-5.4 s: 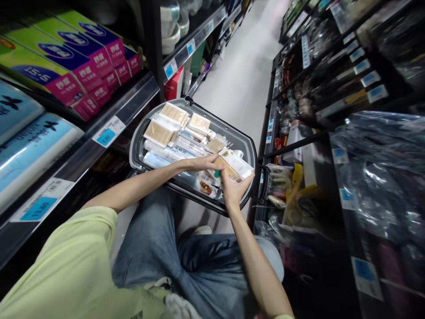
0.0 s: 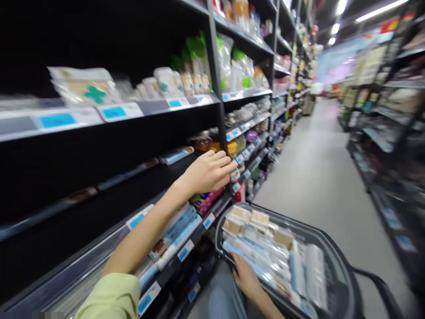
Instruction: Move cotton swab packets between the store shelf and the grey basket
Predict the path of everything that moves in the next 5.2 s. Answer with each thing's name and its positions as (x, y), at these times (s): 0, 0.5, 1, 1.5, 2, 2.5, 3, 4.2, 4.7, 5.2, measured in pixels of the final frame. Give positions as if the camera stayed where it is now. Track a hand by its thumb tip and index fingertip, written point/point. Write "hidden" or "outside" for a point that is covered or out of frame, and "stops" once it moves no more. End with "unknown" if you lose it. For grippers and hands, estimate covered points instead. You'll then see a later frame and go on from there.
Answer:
cotton swab packet with green clover: (284, 237) (284, 237) (289, 237) (294, 237) (300, 236) (303, 239) (309, 238) (303, 242) (305, 240) (328, 245)
left hand: (232, 175)/(231, 173) (265, 223)/(270, 222) (288, 240)/(283, 225) (281, 240)/(287, 233) (297, 236)/(298, 229) (301, 244)/(309, 235) (297, 239)/(302, 231) (292, 230)/(290, 227) (294, 234)/(287, 223) (287, 224)/(283, 222)
right hand: (236, 273)/(224, 255) (236, 269)/(230, 254) (246, 265)/(247, 269) (278, 269)/(273, 267) (295, 242)/(309, 238) (297, 241)/(309, 239) (305, 241)/(322, 237) (297, 241)/(303, 240) (310, 240)/(310, 243) (334, 247)/(338, 253)

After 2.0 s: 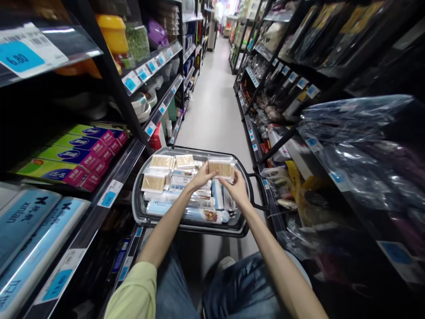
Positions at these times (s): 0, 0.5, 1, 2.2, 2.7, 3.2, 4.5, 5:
cotton swab packet with green clover: (222, 169) (225, 170) (228, 168) (223, 173) (225, 171) (238, 168) (224, 174) (226, 169)
left hand: (220, 171)/(218, 163) (223, 176)/(226, 165) (221, 174)/(222, 163) (215, 165)/(211, 163) (216, 169)/(208, 160) (209, 161)/(204, 160) (217, 166)/(211, 166) (217, 169)/(215, 163)
right hand: (220, 178)/(228, 168) (220, 175)/(227, 169) (226, 172)/(236, 163) (220, 175)/(221, 171) (230, 170)/(227, 171) (242, 167)/(242, 170) (219, 176)/(224, 171) (231, 168)/(227, 170)

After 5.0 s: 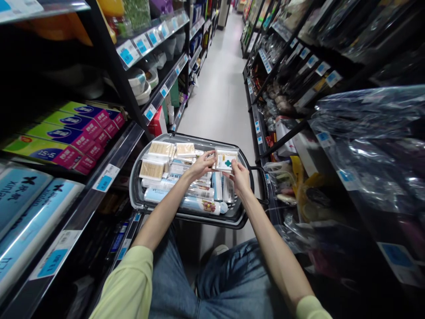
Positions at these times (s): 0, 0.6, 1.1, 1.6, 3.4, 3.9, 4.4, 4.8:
cotton swab packet with green clover: (227, 160) (242, 160) (243, 158) (257, 161) hidden hidden (216, 156) (219, 151)
cotton swab packet with green clover: (212, 159) (215, 155) (199, 156) (190, 154) hidden hidden (211, 156) (214, 147)
left hand: (218, 159)/(216, 153) (212, 154)/(205, 149) (204, 149)/(204, 151) (202, 149)/(203, 154) unknown
right hand: (233, 159)/(228, 161) (250, 160)/(248, 163) (242, 160)/(242, 166) (243, 161)/(245, 165) unknown

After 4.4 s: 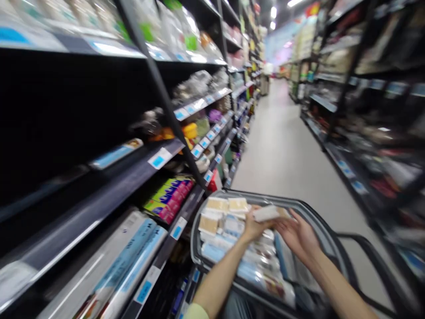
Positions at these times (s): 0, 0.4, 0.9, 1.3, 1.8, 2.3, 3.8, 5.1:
cotton swab packet with green clover: (271, 214) (274, 208) (305, 212) (300, 214) (306, 214) (301, 212) (304, 222) (280, 220)
cotton swab packet with green clover: (264, 214) (267, 204) hidden hidden hidden hidden hidden hidden
cotton swab packet with green clover: (238, 206) (238, 206) (242, 205) (239, 202) (249, 201) (255, 203) (263, 205) (264, 213)
left hand: (277, 220)/(261, 210) (278, 218)/(273, 213) (256, 209)/(252, 199) (247, 205)/(245, 197) (243, 200)/(239, 197) (252, 204)/(242, 201) (257, 206)/(252, 200) (268, 214)/(259, 201)
right hand: (286, 206)/(276, 210) (282, 217)/(284, 213) (304, 213)/(306, 211) (298, 213)/(298, 211) (312, 214)/(306, 212) (305, 212)/(301, 212) (304, 215)/(304, 217) (280, 215)/(287, 219)

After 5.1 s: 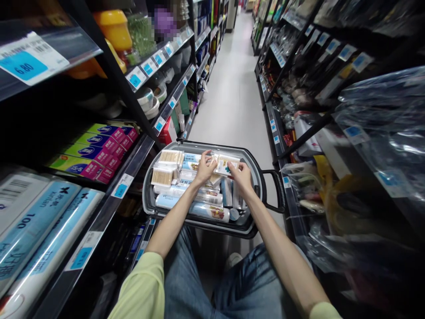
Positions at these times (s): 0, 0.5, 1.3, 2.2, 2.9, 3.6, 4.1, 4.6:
cotton swab packet with green clover: (228, 166) (233, 167) (239, 158) (245, 160) (241, 156) (237, 155) (221, 166) (223, 167)
cotton swab packet with green clover: (214, 162) (219, 163) (232, 158) hidden hidden hidden hidden hidden
cotton swab packet with green clover: (214, 179) (214, 179) hidden hidden (214, 156) (207, 162) (209, 168) hidden
left hand: (218, 162)/(211, 151) (213, 156)/(209, 151) (209, 155)/(220, 153) unknown
right hand: (229, 162)/(232, 164) (234, 161)/(235, 163) (228, 163)/(242, 154) (246, 157)/(246, 156) (247, 154)/(239, 154) (240, 156)/(236, 155) (217, 170)/(227, 159) (219, 167)/(222, 162)

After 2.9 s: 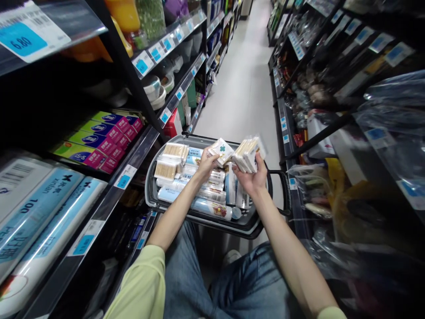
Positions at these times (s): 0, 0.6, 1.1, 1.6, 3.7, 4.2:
cotton swab packet with green clover: (249, 153) (245, 152) (227, 162) (229, 164) hidden hidden
cotton swab packet with green clover: (221, 152) (218, 158) (220, 163) hidden hidden hidden
left hand: (220, 154)/(215, 147) (222, 152)/(216, 149) (216, 146)/(223, 150) (225, 155)/(224, 148) unknown
right hand: (256, 151)/(248, 151) (248, 153)/(244, 152) (222, 166)/(234, 156) (224, 163)/(229, 158) unknown

